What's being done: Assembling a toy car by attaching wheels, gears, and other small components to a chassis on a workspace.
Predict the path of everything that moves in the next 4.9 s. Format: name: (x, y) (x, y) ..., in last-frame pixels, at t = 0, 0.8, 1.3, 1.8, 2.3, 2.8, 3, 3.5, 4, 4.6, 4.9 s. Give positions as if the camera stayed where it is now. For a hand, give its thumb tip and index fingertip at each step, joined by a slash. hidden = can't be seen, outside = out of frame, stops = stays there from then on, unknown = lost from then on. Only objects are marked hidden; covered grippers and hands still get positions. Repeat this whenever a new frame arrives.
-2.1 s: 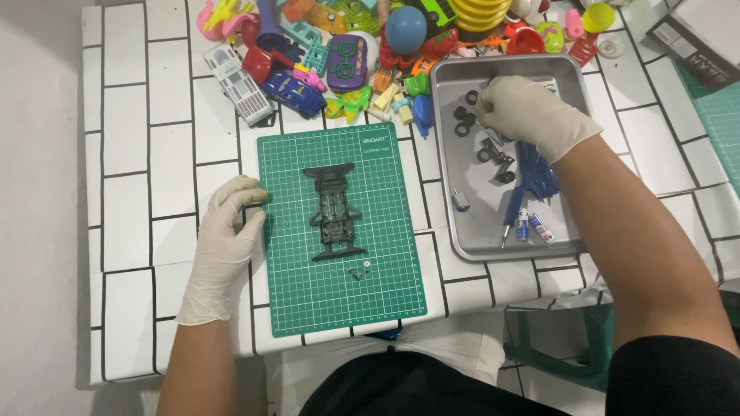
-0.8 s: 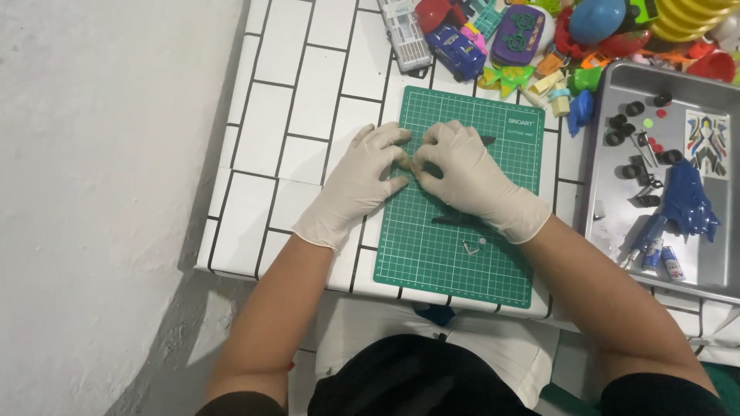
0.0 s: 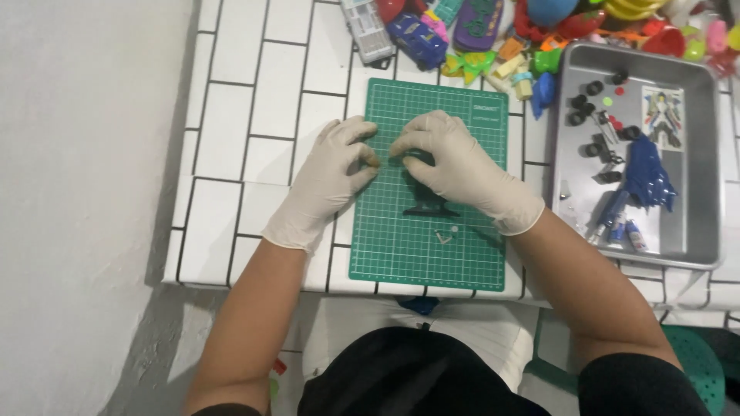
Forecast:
left hand: (386, 171)/(382, 164) (543, 223)/(533, 217) (549, 237)/(541, 241) (539, 245)/(538, 243) (582, 279)/(571, 264) (544, 251)/(544, 247) (539, 251)/(540, 251) (552, 260)/(543, 260) (557, 273)/(552, 273) (570, 311)/(568, 284) (565, 322)/(563, 305)
right hand: (406, 163)/(395, 160) (636, 279)/(520, 159) (636, 248)/(528, 167) (633, 243)/(506, 183) (676, 240)/(559, 164) (645, 234)/(561, 154) (633, 234)/(552, 159) (620, 220)/(548, 158) (634, 221)/(551, 155) (639, 205)/(586, 149) (648, 184)/(648, 133)

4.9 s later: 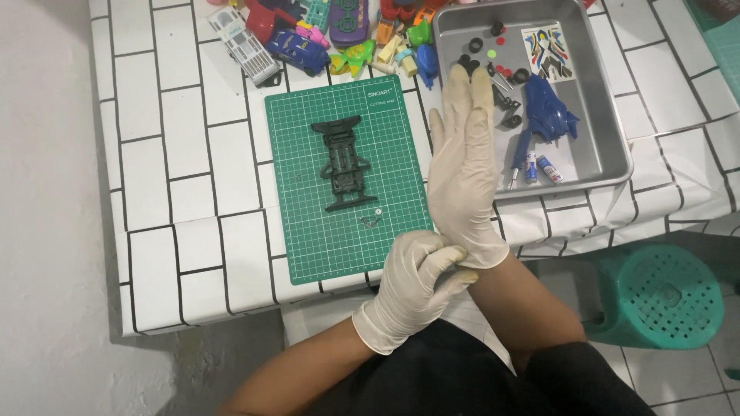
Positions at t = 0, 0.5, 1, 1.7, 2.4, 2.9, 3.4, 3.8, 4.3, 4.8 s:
left hand: (473, 266)/(461, 251) (461, 265)/(469, 272) (201, 154)/(325, 9) (232, 125)/(414, 4) (188, 80)/outside (76, 82)/outside (143, 199)/(270, 91) (177, 164)/(215, 118) (206, 148)/(228, 117) (217, 147)/(239, 119)
right hand: (483, 118)/(483, 73) (511, 98)/(471, 69) (411, 253)/(432, 148) (339, 320)/(310, 238) (338, 290)/(367, 268) (330, 294)/(320, 303) (354, 310)/(333, 268) (518, 49)/(509, 41) (495, 56)/(492, 52) (489, 48)/(494, 41)

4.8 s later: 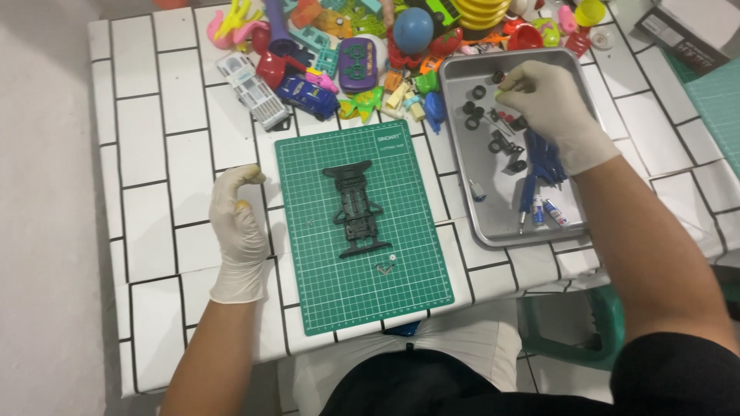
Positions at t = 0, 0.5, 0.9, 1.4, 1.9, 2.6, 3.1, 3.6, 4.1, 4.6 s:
small light green gear: (498, 94) (385, 150) (301, 218) (302, 213) (401, 252) (402, 253) (400, 258) stops
left hand: (239, 207)/(255, 171) (241, 187)/(265, 168) (240, 186)/(272, 178) (250, 185)/(276, 181) (252, 184)/(277, 182) stops
right hand: (497, 99)/(502, 94) (393, 154)/(382, 138) (308, 220)/(301, 212) (305, 214)/(301, 210) (407, 255)/(402, 247) (410, 260)/(406, 251) (405, 261)/(401, 250) (463, 223)/(458, 205) (506, 127)/(505, 124) (515, 131)/(506, 127)

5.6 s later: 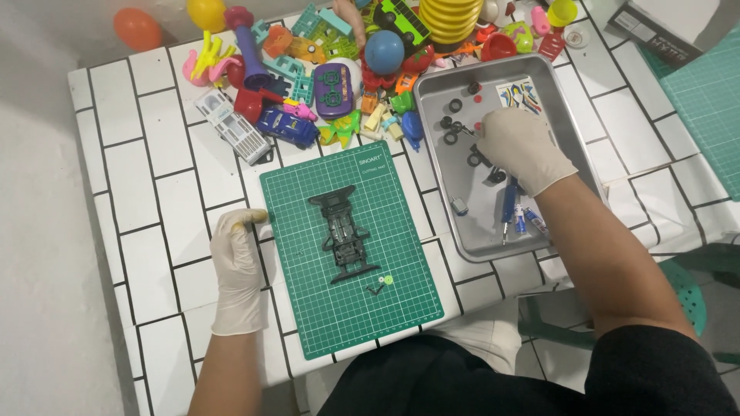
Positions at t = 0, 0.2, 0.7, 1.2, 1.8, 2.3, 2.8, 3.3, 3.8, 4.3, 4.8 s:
pair of thin metal axles: (471, 132) (471, 132) (471, 132) (471, 132) (471, 132) (469, 133) (481, 137) (452, 169) (305, 281) (297, 274) (304, 278)
left hand: (233, 221)/(261, 218) (232, 221)/(261, 218) (230, 220)/(260, 217) (230, 222)/(260, 218) (228, 220)/(259, 218) (230, 221)/(260, 219) (229, 222)/(260, 220) (242, 222)/(263, 218) (267, 233)/(270, 232) (290, 272)/(288, 257) (293, 272)/(290, 259)
right hand: (485, 139)/(488, 138) (482, 140)/(487, 141) (487, 136)/(487, 137) (480, 133)/(490, 135) (476, 143)/(483, 136) (476, 146)/(483, 137) (489, 141)/(492, 140) (470, 181)/(466, 175) (322, 291)/(313, 277) (313, 279)/(302, 274) (324, 298)/(310, 278)

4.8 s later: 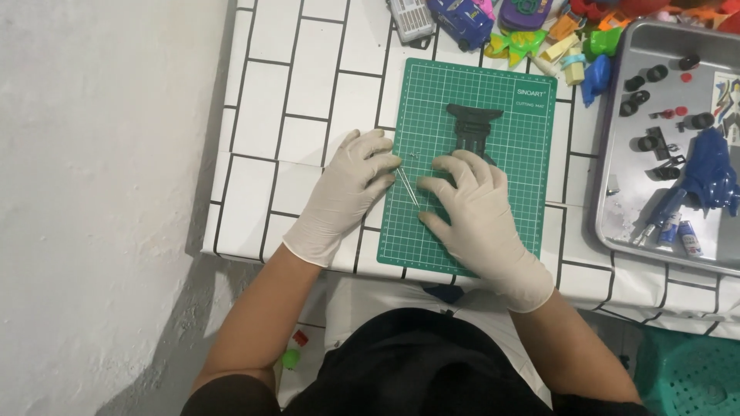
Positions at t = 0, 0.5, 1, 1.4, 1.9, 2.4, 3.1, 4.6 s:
small silver motor: (612, 185) (612, 185) (612, 185) (612, 185) (612, 185) (616, 181) (512, 222) (504, 225)
left hand: (401, 176)/(402, 163) (403, 178)/(402, 167) (405, 181)/(403, 165) (413, 179)/(413, 159) (399, 159)/(390, 130) (401, 163)/(393, 134) (395, 171)/(397, 141) (400, 172)/(401, 153)
right hand: (426, 214)/(422, 187) (423, 208)/(423, 191) (419, 210)/(418, 195) (441, 211)/(434, 188) (636, 214)/(645, 181) (614, 197)/(626, 182) (513, 235)/(514, 218) (678, 158)/(666, 154)

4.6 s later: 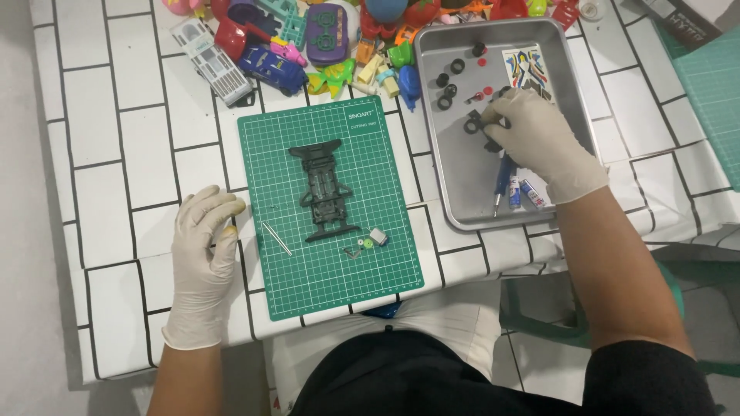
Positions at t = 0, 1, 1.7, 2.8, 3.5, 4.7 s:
flat black rectangular plastic piece: (480, 120) (289, 128) (272, 128) stops
tiny shiny metal part: hidden hidden hidden (522, 91) (473, 171) (333, 249)
left hand: (232, 233)/(243, 209) (243, 222)/(244, 197) (230, 227)/(236, 200) (235, 221)/(247, 211) (232, 226)/(247, 215) (238, 217)/(246, 209)
right hand: (493, 128)/(486, 127) (298, 123)/(290, 125) (382, 71)/(373, 64) (523, 88)/(522, 85) (494, 147)/(488, 149) (341, 250)/(334, 246)

